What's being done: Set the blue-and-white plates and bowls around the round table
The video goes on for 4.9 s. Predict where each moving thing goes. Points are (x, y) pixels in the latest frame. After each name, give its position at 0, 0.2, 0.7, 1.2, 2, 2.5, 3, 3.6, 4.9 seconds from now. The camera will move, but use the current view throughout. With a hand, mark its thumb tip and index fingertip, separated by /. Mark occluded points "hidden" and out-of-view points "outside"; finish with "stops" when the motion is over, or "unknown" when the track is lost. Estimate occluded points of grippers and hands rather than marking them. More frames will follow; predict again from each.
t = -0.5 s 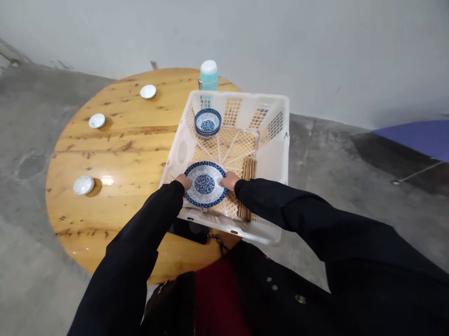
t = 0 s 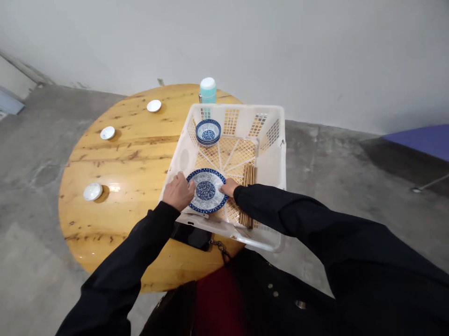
left hand: (191, 183)/(184, 177) (171, 200)/(165, 188) (120, 277)/(122, 263) outside outside/(16, 314) unknown

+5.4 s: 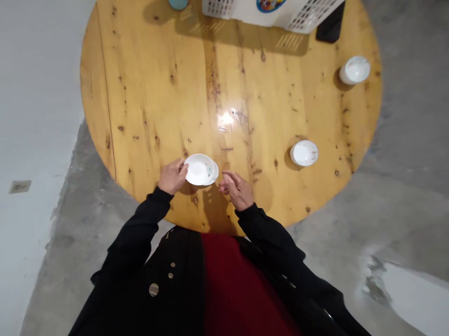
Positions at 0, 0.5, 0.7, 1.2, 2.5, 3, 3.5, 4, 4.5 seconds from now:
small white saucer: (199, 169) (206, 171) (203, 170) (200, 168) (342, 215) (326, 163) (291, 146) (286, 152) (289, 149)
left hand: (187, 164)/(186, 172) (195, 168)/(192, 163) (194, 165)/(190, 160) (195, 165)/(196, 167) (361, 221)/(358, 225) (349, 166)/(342, 167) (315, 151)/(303, 150) (308, 155)/(292, 152) (306, 149)/(301, 153)
right hand: (225, 176)/(221, 175) (217, 173)/(218, 166) (215, 171)/(218, 163) (214, 169)/(212, 171) (390, 225)/(370, 221) (374, 158)/(355, 157) (327, 136)/(311, 133) (316, 140)/(301, 135) (323, 138)/(318, 141)

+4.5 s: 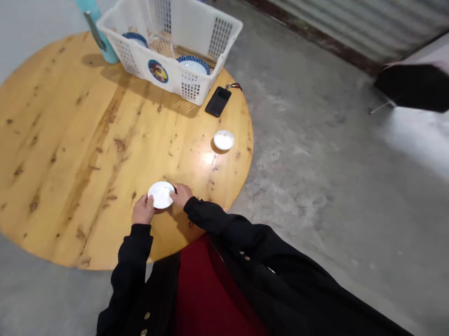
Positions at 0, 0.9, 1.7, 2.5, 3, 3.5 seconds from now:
small white saucer: (161, 195) (284, 194) (240, 138) (222, 141) (221, 143) (231, 139)
left hand: (151, 198)/(154, 201) (274, 192)/(274, 195) (234, 141)/(231, 143) (218, 144)/(212, 143) (217, 145)/(207, 145) (227, 139)/(220, 139)
right hand: (171, 193)/(172, 195) (294, 192)/(284, 191) (246, 133)/(239, 134) (228, 136)/(220, 133) (224, 136)/(221, 137) (235, 133)/(231, 136)

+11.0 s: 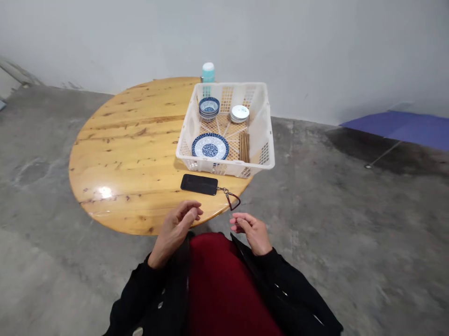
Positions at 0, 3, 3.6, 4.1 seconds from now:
stack of blue-and-white plates: (210, 148) (197, 191) (99, 291) (91, 248)
left hand: (197, 209)/(202, 208) (172, 197)/(180, 194) (74, 305)/(90, 295) (68, 254)/(82, 252)
right hand: (236, 217)/(233, 217) (205, 181)/(207, 176) (108, 277)/(116, 269) (103, 236)/(108, 233)

